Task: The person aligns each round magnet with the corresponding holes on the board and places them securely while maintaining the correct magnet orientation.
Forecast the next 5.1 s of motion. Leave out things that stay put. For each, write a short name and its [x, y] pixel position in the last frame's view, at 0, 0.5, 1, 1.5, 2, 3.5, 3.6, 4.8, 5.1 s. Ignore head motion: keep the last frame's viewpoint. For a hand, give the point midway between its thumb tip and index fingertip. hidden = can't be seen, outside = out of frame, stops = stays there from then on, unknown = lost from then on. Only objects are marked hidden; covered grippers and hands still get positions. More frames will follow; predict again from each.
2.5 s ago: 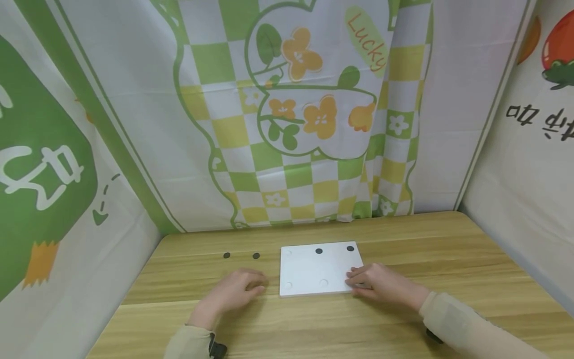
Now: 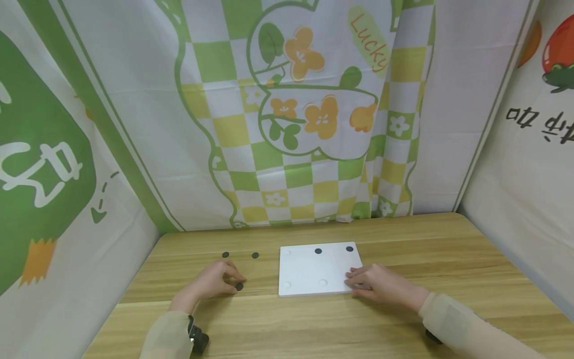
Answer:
round black magnet: [239, 286] [239, 286] [239, 286] [240, 286] [239, 286] [238, 285] [238, 285] [249, 280] [254, 278]
left hand: [235, 283] [235, 282] [234, 282] [234, 283] [234, 283] [233, 283] [233, 283] [243, 278] [247, 277]

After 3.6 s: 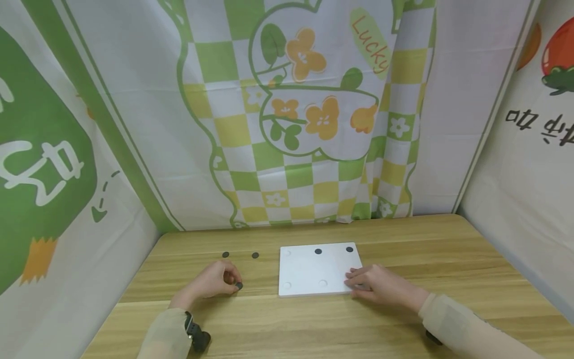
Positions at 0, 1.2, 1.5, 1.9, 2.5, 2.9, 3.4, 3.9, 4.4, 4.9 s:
round black magnet: [239, 285] [249, 280] [254, 278] [262, 276] [271, 275] [275, 274] [283, 272] [291, 273] [298, 273] [305, 273]
left hand: [233, 283] [243, 278] [247, 277] [254, 275] [263, 273] [267, 273] [275, 271] [282, 271] [289, 271] [295, 272]

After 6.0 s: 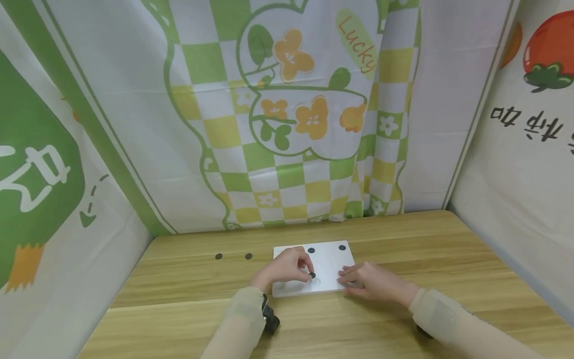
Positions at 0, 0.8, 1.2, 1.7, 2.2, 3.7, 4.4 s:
left hand: [302, 273] [307, 277] [307, 277] [307, 277] [306, 277] [304, 277] [294, 262]

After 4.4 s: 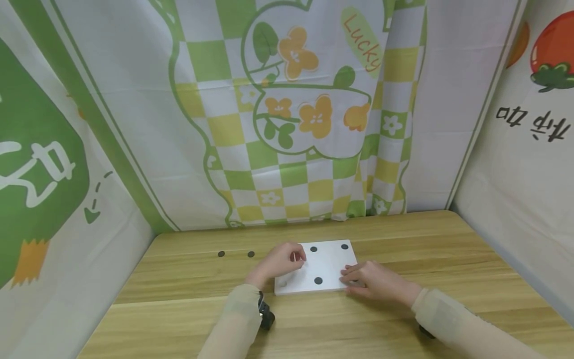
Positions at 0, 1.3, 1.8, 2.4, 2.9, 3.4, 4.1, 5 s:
left hand: [296, 260] [269, 253] [263, 252] [258, 250] [254, 250] [252, 250] [247, 250] [246, 252]

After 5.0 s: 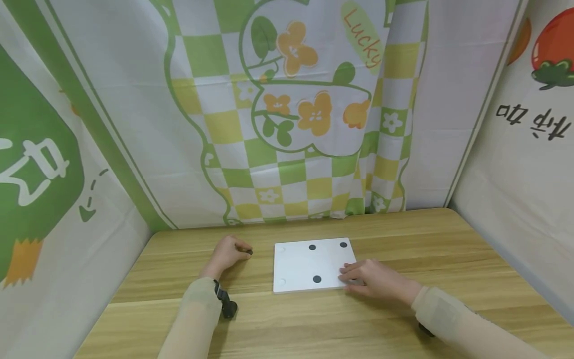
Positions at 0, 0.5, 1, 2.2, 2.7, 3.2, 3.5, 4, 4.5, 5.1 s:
round black magnet: [249, 252] [249, 252] [249, 253] [249, 253] [252, 253] [258, 253] [262, 253] [265, 255] [271, 259] [276, 264]
left hand: [244, 250] [244, 251] [243, 251] [243, 252] [247, 251] [252, 252] [255, 252] [259, 255] [264, 258] [270, 263]

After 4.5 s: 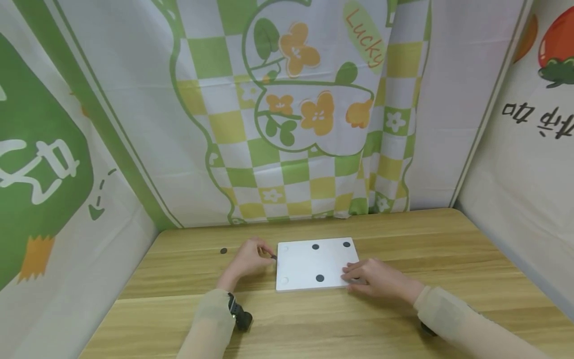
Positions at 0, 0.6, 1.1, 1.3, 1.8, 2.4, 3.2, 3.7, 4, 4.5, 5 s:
round black magnet: [274, 257] [279, 263] [283, 267] [284, 268] [285, 272] [285, 276] stops
left hand: [268, 257] [273, 262] [276, 267] [277, 268] [278, 271] [277, 275] stops

